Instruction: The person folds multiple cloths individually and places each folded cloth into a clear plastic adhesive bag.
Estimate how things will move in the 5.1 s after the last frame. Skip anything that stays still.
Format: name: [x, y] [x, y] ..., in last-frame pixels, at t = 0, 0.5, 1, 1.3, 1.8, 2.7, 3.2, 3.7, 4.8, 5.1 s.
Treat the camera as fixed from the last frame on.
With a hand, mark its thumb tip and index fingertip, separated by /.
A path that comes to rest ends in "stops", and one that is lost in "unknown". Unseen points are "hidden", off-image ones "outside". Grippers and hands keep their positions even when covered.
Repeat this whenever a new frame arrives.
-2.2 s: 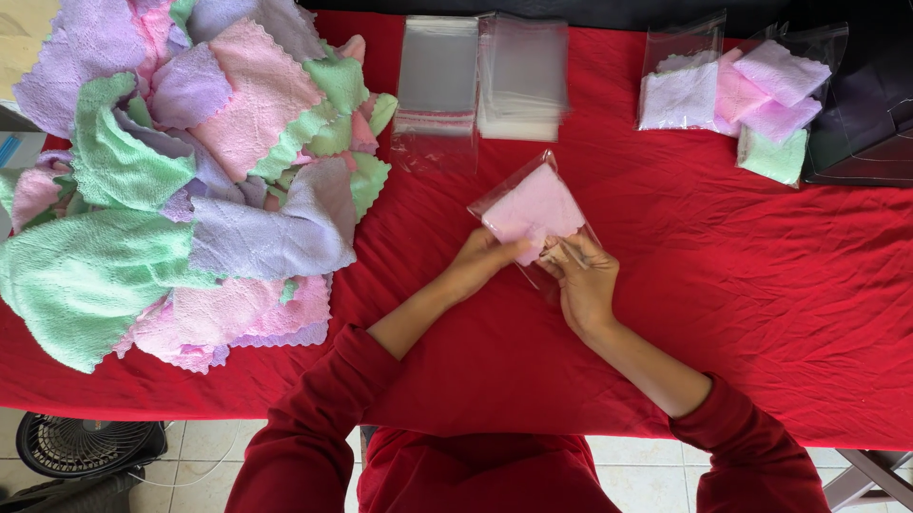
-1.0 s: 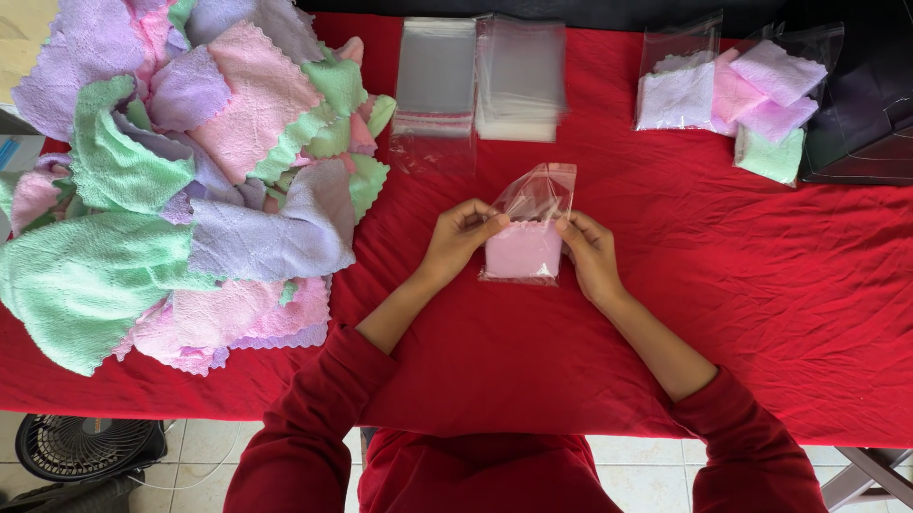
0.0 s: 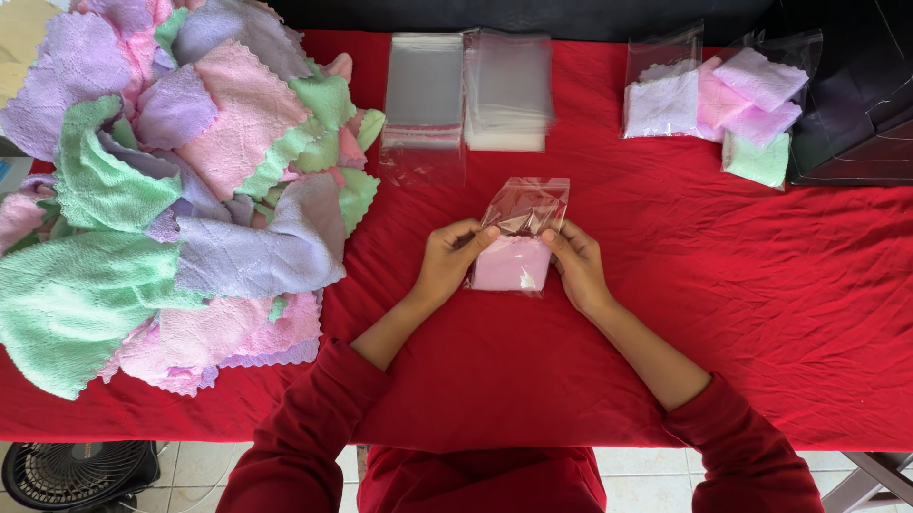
pink cloth packed in a clear bag: [514, 252] [506, 245] [506, 249] [509, 253] [659, 143] [727, 165] stops
pink and lilac scalloped cloth: hidden hidden hidden hidden hidden hidden hidden [330, 97] [516, 259] [515, 261]
left hand: [495, 228]/[496, 242] [486, 226]/[489, 228] [488, 228]/[488, 230] [498, 233]/[498, 236] [506, 240]/[514, 225] [334, 111]/[322, 132] unknown
right hand: [545, 231]/[536, 231] [537, 236]/[530, 227] [531, 241]/[524, 241] [534, 239]/[526, 236] [692, 142]/[711, 132] [517, 285]/[516, 241] [516, 286]/[512, 245] [516, 284]/[512, 244] [593, 300]/[596, 226] [556, 251]/[558, 220]

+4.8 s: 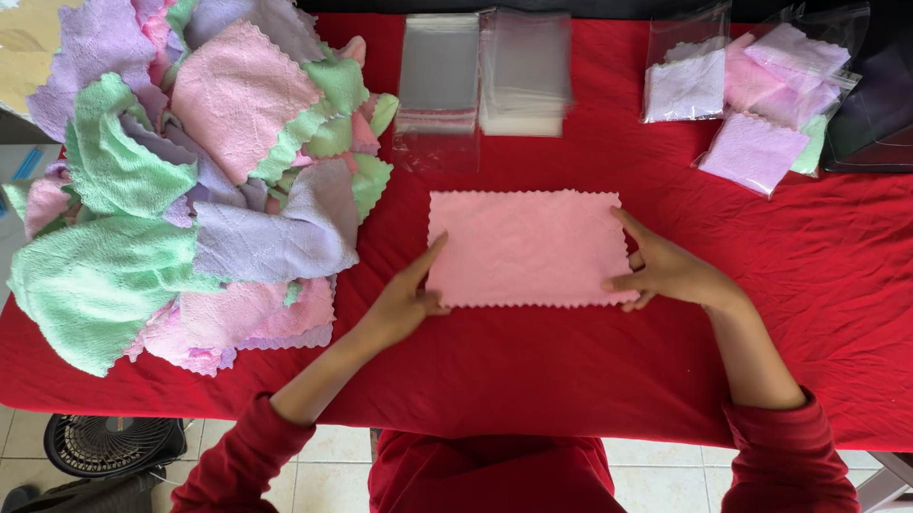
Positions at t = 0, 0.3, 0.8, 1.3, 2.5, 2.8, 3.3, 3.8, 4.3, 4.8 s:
pink and lilac scalloped cloth: [526, 248] [526, 251] [522, 250] [531, 250] [552, 252] [552, 255] [526, 244] [522, 248] stops
left hand: [435, 297]/[444, 233] [496, 261]/[499, 226] [463, 244]/[438, 201] [499, 228]/[477, 239] [548, 309]/[541, 222] [534, 328]/[543, 230] [511, 186]/[510, 204] [502, 199]/[500, 195] [539, 244]/[539, 204] [498, 284]/[514, 244]
right hand: [605, 291]/[611, 215] [568, 241]/[571, 209] [563, 239]/[571, 199] [560, 240]/[572, 200] [607, 250]/[635, 251] [602, 258]/[620, 264] [531, 238]/[534, 214] [518, 305]/[504, 292] [544, 258]/[543, 213] [567, 268]/[546, 253]

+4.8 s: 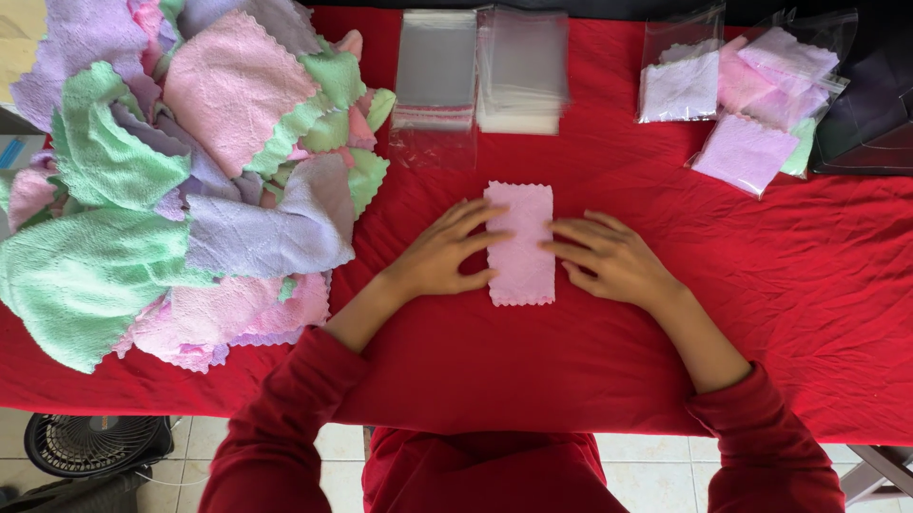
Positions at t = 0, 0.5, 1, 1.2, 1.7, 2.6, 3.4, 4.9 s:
pink and lilac scalloped cloth: [521, 244] [529, 253] [527, 261] stops
clear plastic adhesive bag: hidden hidden hidden hidden [522, 65] [524, 99] [506, 244] [513, 232]
left hand: [498, 276]/[513, 236] [505, 316]/[512, 279] [501, 245]/[499, 248] [501, 247]/[497, 248] [548, 289]/[560, 241] [482, 199]/[509, 190] [505, 215]/[514, 196] [503, 211]/[530, 207]
right hand: [565, 261]/[544, 246] [556, 295]/[537, 289] [558, 252]/[553, 254] [556, 250]/[556, 244] [582, 219]/[577, 208] [527, 171]/[522, 157] [545, 232]/[542, 226] [577, 198]/[557, 198]

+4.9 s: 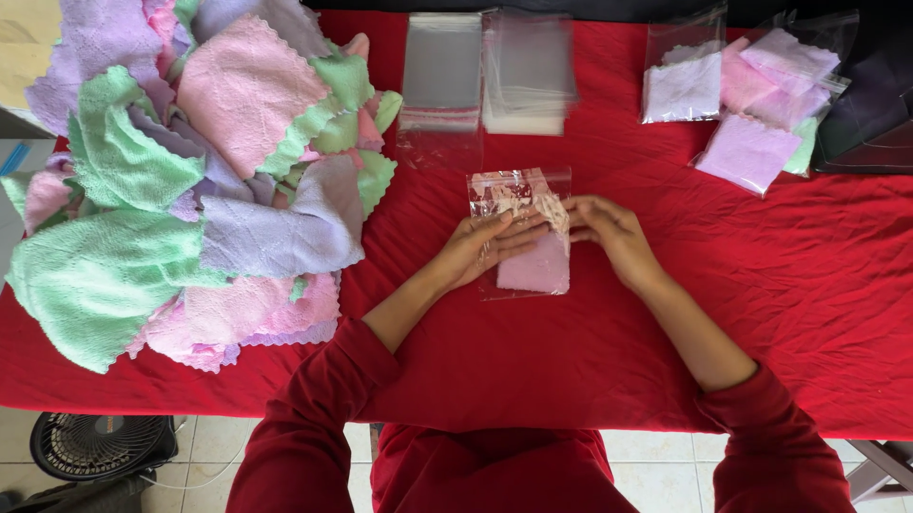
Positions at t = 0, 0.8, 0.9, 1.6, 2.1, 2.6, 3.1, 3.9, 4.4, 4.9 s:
pink and lilac scalloped cloth: [534, 264] [552, 262] [563, 248] [567, 196] [567, 216] [563, 217] [544, 221] [536, 227] [523, 249] [531, 194]
clear plastic adhesive bag: [521, 235] [525, 255] [528, 258] [529, 270] [525, 287] [522, 283] [516, 279] [496, 268] [493, 270] [482, 162]
left hand: [511, 215]/[537, 211] [518, 234]/[546, 234] [519, 237]/[547, 239] [532, 253]/[555, 243] [535, 248]/[549, 235] [532, 255]/[545, 235] [528, 251]/[537, 234] [517, 236]/[527, 219] [512, 241]/[531, 205] [484, 191]/[504, 169]
right hand: [583, 203]/[563, 203] [554, 262]/[540, 234] [564, 244]/[549, 223] [574, 201]/[581, 164] [585, 221]/[576, 195] [572, 212]/[562, 193] [545, 223]/[542, 205] [544, 227]/[545, 207] [542, 244]/[541, 234] [553, 208]/[557, 195]

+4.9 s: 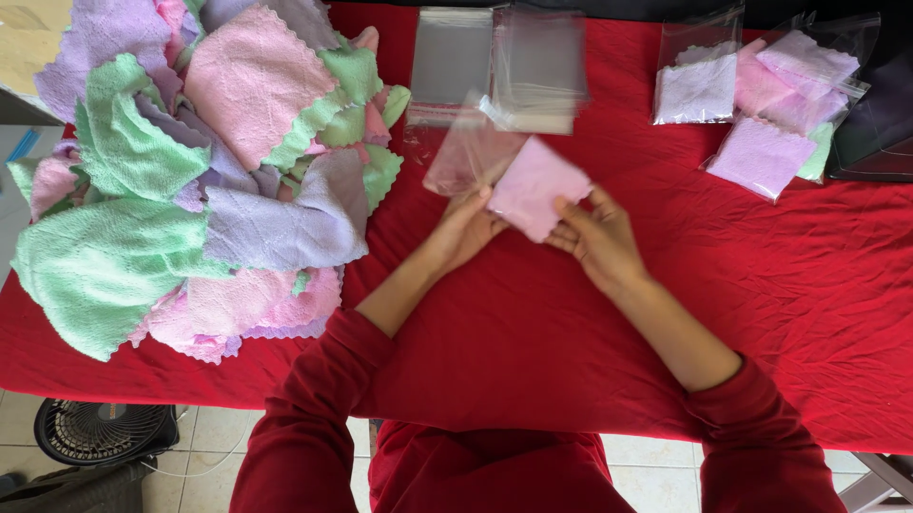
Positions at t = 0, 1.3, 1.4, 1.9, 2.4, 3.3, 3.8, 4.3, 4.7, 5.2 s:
pink and lilac scalloped cloth: [538, 190] [533, 196] [534, 192] [535, 197] [529, 200] [530, 195] [511, 215] [537, 202] [511, 243] [516, 228]
clear plastic adhesive bag: [488, 157] [501, 169] [506, 168] [515, 176] [513, 183] [537, 202] [527, 218] [553, 178] [521, 211] [516, 199]
left hand: [490, 186]/[511, 164] [505, 195]/[507, 191] [503, 195]/[503, 171] [498, 189]/[515, 189] [457, 172]/[494, 166] [539, 239]/[537, 210] [496, 197]/[494, 182] [505, 210]/[506, 201] [512, 205]/[516, 199] [492, 195]/[495, 187]
right hand: [559, 204]/[563, 192] [540, 213]/[547, 199] [546, 212]/[551, 198] [544, 217]/[554, 203] [545, 216]/[550, 199] [556, 222]/[562, 217] [541, 221]/[543, 207] [572, 200]/[572, 184] [555, 207]/[544, 206] [541, 216]/[537, 210]

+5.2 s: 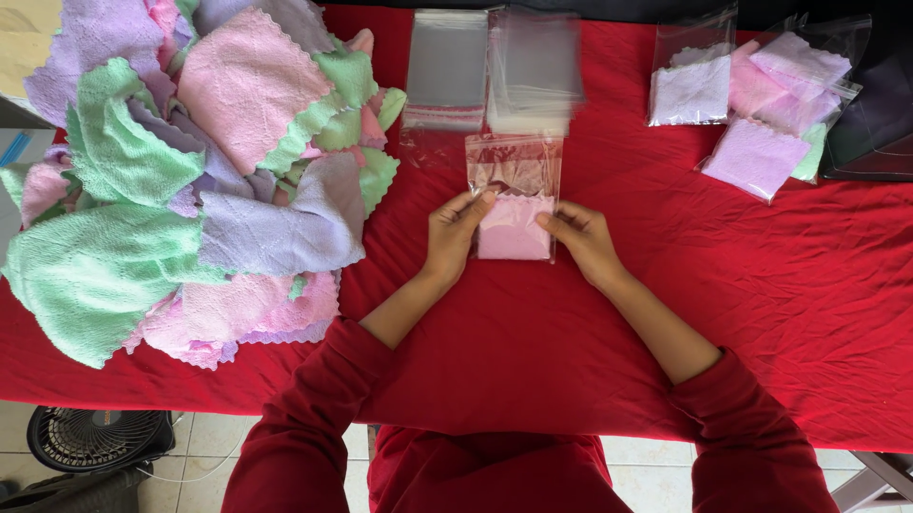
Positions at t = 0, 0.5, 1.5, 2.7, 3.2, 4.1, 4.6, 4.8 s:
pink and lilac scalloped cloth: [515, 227] [629, 127] [737, 135] stops
clear plastic adhesive bag: [515, 198] [630, 100] [756, 120] stops
mint green scalloped cloth: [126, 145] [126, 145] [126, 145] [443, 213] [521, 283] [521, 288] [526, 254] [524, 253]
left hand: [489, 195]/[492, 187] [496, 194]/[514, 187] [442, 188]/[439, 174] [515, 268]/[525, 223] [536, 328]/[535, 300] [448, 230]/[448, 231] [446, 219]/[431, 197] [477, 225]/[470, 190]
right hand: [539, 216]/[535, 209] [666, 152]/[675, 137] [543, 276]/[536, 235] [548, 262]/[550, 219] [577, 244]/[587, 213] [641, 262]/[636, 247] [617, 207]/[620, 200] [594, 221]/[606, 193]

